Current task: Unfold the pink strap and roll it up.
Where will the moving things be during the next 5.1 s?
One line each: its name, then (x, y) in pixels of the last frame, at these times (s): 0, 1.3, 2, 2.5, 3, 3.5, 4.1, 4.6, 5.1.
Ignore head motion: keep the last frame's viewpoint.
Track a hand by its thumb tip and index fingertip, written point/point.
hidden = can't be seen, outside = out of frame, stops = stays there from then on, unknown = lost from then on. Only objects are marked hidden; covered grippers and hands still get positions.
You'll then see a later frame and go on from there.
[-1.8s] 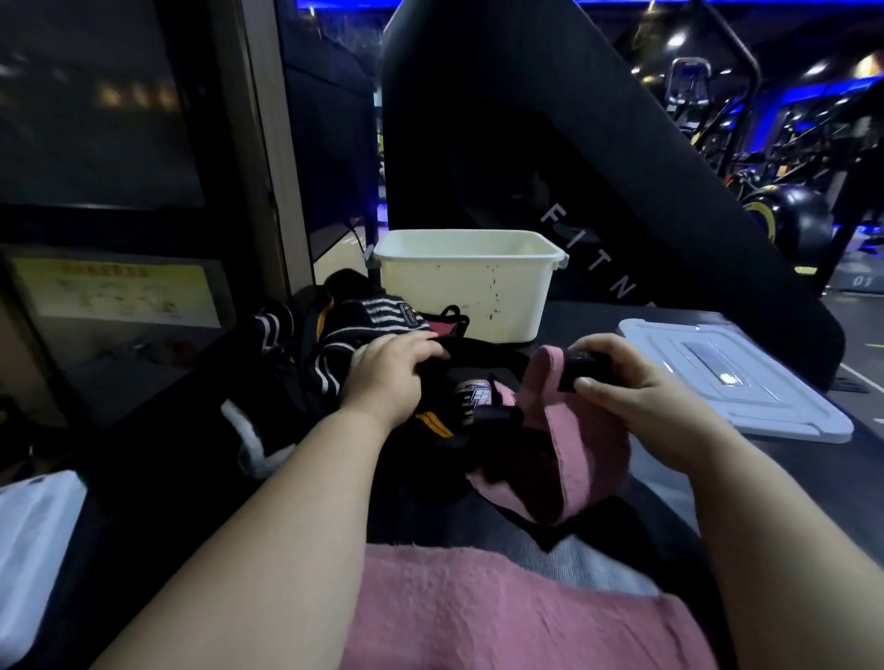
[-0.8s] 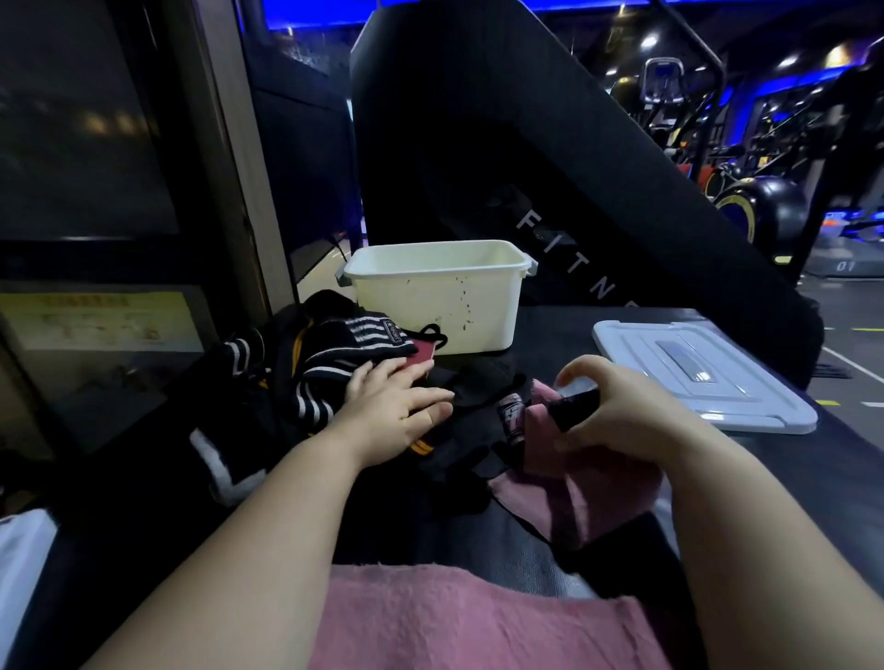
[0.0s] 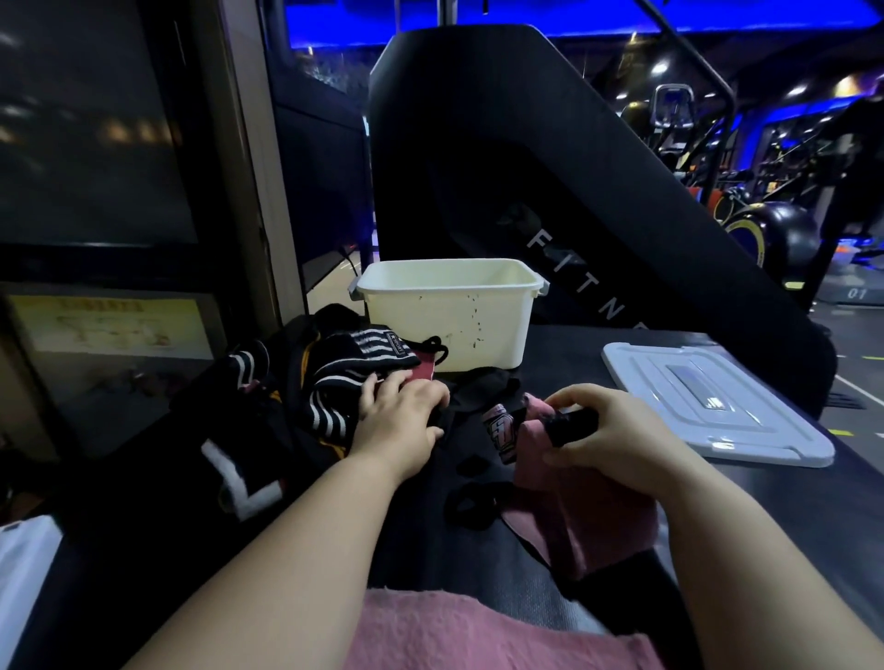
pink wrist strap with black patterned end: (573, 497) (519, 474) (539, 458) (556, 457) (563, 458) (561, 440) (511, 424) (536, 553) (535, 551)
left hand: (443, 421)/(447, 402) (513, 381)/(527, 383) (520, 400)/(499, 382) (537, 391)/(520, 379) (554, 397)/(553, 412) (536, 456)/(533, 462) (471, 400)/(463, 404) (493, 510)/(461, 494) (687, 642)/(657, 545)
right hand: (545, 464)/(540, 417) (554, 342)/(527, 404) (588, 353)/(586, 338) (589, 355)/(604, 353) (612, 339)/(615, 344) (684, 333)/(696, 329) (702, 366)/(739, 366) (739, 554)/(787, 563) (750, 585)/(780, 554)

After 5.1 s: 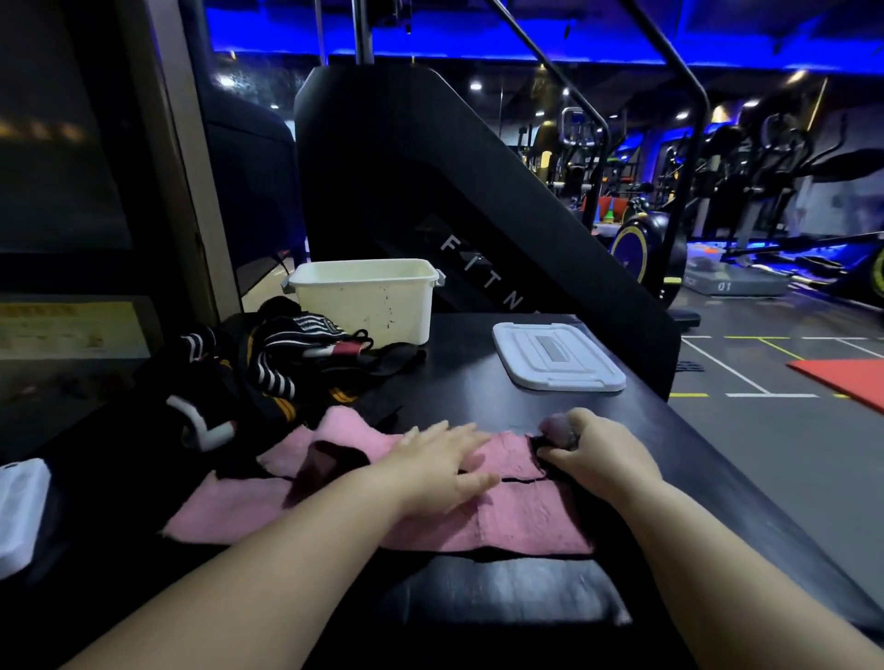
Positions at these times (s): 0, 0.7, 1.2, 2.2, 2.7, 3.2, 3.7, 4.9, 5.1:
pink wrist strap with black patterned end: (414, 445) (435, 465) (445, 463) (449, 467) (437, 471) (437, 472) (421, 472) stops
left hand: (494, 474)/(489, 432) (512, 491)/(513, 453) (519, 488)/(522, 455) (461, 497)/(448, 472) (438, 490)/(431, 465) (441, 501)/(421, 461) (437, 503)/(408, 448) (378, 451)/(356, 450) (374, 438)/(360, 437)
right hand: (539, 446)/(559, 429) (596, 457)/(601, 428) (647, 457)/(628, 424) (545, 479)/(554, 466) (536, 486)/(521, 451) (534, 489)/(524, 456) (532, 490)/(524, 452) (549, 508)/(536, 444) (544, 511)/(533, 443)

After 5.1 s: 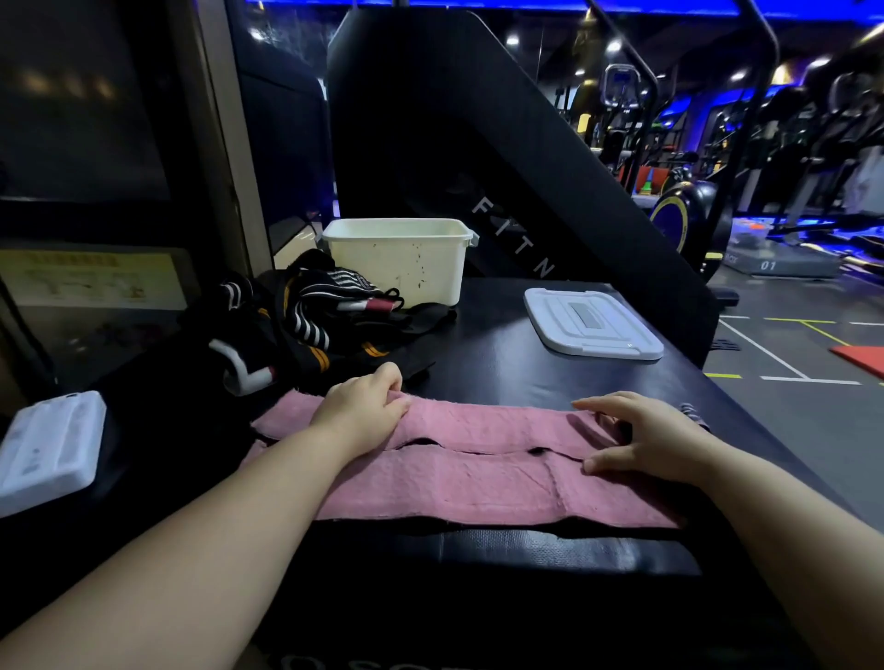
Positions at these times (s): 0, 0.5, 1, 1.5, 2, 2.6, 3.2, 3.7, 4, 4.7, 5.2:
pink wrist strap with black patterned end: (460, 426) (466, 404) (466, 433) (463, 464) (485, 467) (472, 464) (457, 460) (428, 456) (418, 456) (423, 456) (433, 448)
left hand: (407, 390)/(393, 389) (411, 345)/(400, 354) (405, 381)/(391, 396) (407, 423)/(386, 428) (483, 530)/(484, 422) (467, 509)/(466, 426) (437, 506)/(440, 401) (416, 482)/(408, 402) (406, 481)/(397, 409) (399, 479)/(409, 398) (408, 477)/(400, 393)
right hand: (579, 467)/(567, 403) (580, 463)/(570, 411) (603, 462)/(592, 411) (612, 542)/(581, 454) (583, 536)/(553, 419) (536, 519)/(524, 427) (548, 520)/(524, 440) (429, 491)/(433, 414) (428, 496)/(431, 432) (442, 451)/(456, 452) (445, 500)/(451, 436)

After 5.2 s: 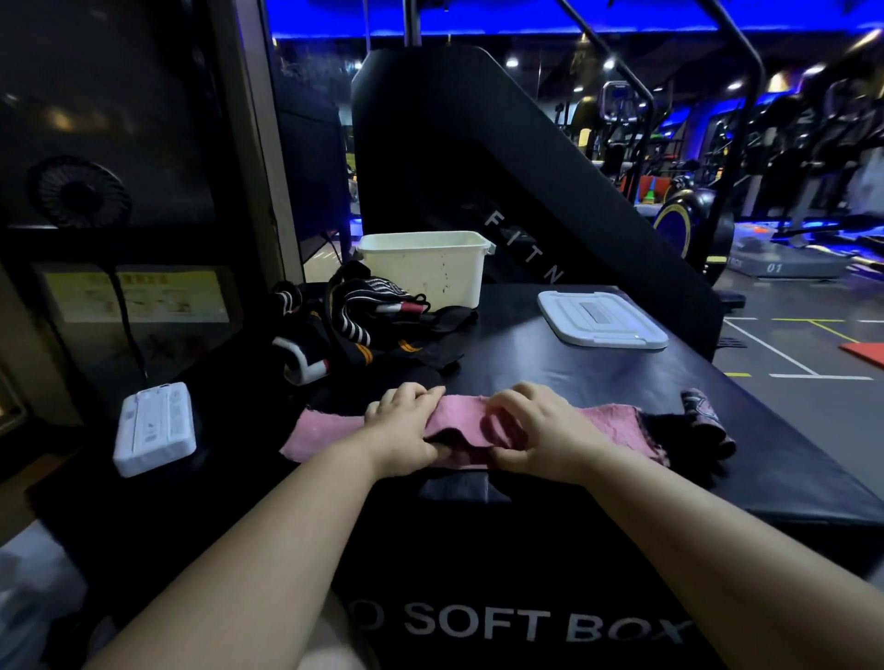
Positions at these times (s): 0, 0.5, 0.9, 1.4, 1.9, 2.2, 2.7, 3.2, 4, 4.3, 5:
pink wrist strap with black patterned end: (472, 419) (476, 420) (473, 421) (469, 430) (468, 435) (469, 435) (475, 435) (503, 436) (477, 432) (490, 432) (489, 428)
left hand: (452, 443)/(440, 376) (469, 456)/(446, 383) (466, 454)/(447, 394) (458, 458)/(440, 405) (450, 467)/(448, 397) (447, 431)/(444, 397) (465, 402)/(478, 376) (492, 435)/(496, 405) (697, 470)/(665, 398) (691, 451)/(681, 411) (689, 445)/(683, 413)
right hand: (487, 456)/(487, 409) (476, 464)/(494, 402) (476, 461)/(496, 403) (479, 470)/(496, 408) (489, 470)/(479, 394) (492, 461)/(473, 407) (488, 435)/(483, 403) (624, 438)/(622, 420) (712, 448)/(711, 412) (721, 463)/(707, 406) (749, 423)/(734, 383)

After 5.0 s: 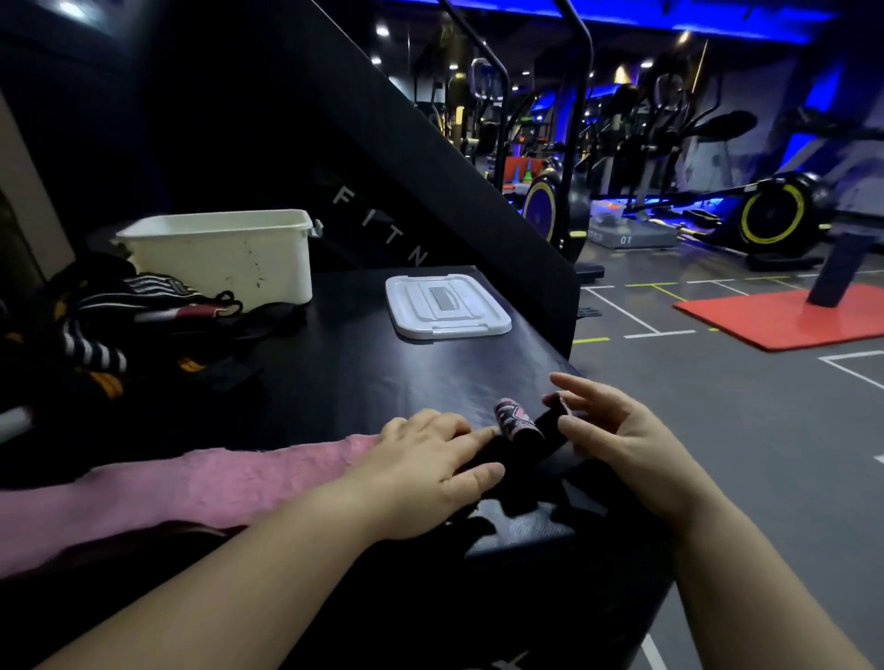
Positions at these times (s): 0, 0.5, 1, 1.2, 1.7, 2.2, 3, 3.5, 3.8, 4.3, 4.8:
pink wrist strap with black patterned end: (249, 483) (257, 482) (236, 480) (245, 475) (258, 476) (262, 475) (267, 466) (253, 466) (267, 464) stops
left hand: (500, 462)/(502, 418) (501, 475)/(480, 401) (497, 500)/(483, 413) (493, 498)/(485, 403) (498, 490)/(482, 405) (499, 489)/(485, 411) (461, 486)/(456, 416) (449, 488)/(444, 420) (452, 488)/(427, 417) (430, 491)/(408, 424) (410, 491)/(397, 425)
right hand: (559, 426)/(548, 378) (508, 458)/(501, 388) (502, 458)/(490, 396) (518, 452)/(506, 386) (486, 450)/(497, 399) (481, 462)/(498, 420) (483, 472)/(483, 440) (494, 479)/(470, 419) (459, 444)/(455, 425) (459, 446)/(452, 422) (446, 443)/(422, 416)

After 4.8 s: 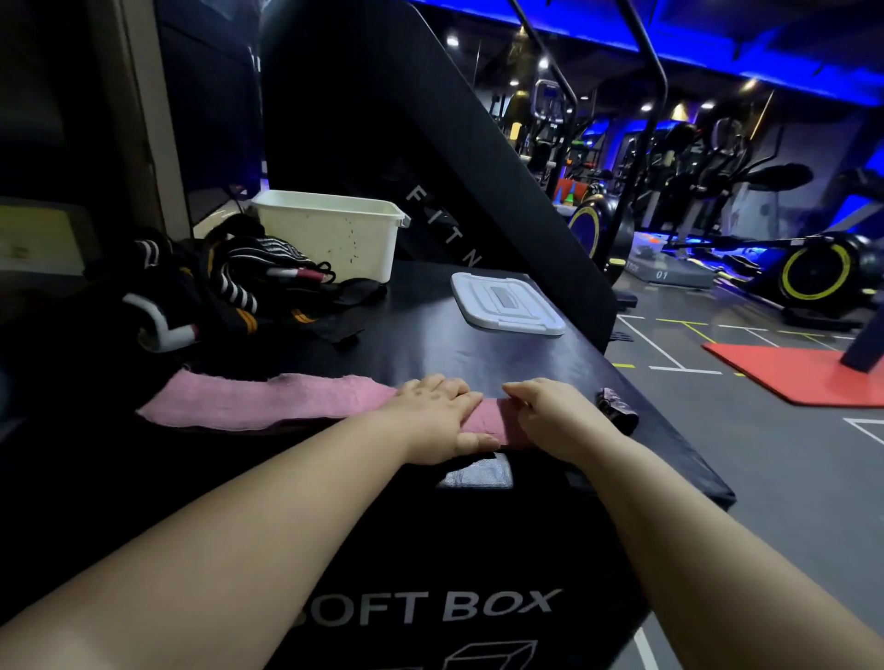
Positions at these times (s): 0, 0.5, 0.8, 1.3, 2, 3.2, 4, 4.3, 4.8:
pink wrist strap with black patterned end: (376, 399) (370, 402) (379, 406) (398, 421) (437, 420) (428, 419) stops
left hand: (495, 435)/(480, 388) (476, 435)/(458, 384) (477, 436)/(456, 387) (451, 437)/(438, 387) (451, 438)/(440, 386) (386, 439)/(384, 382) (365, 434)/(360, 379) (330, 424)/(330, 377) (315, 435)/(315, 377)
right hand: (522, 407)/(499, 385) (498, 404)/(504, 398) (493, 394)/(499, 401) (492, 393)/(521, 405) (455, 414)/(461, 382) (451, 419)/(436, 387) (377, 418)/(367, 389) stops

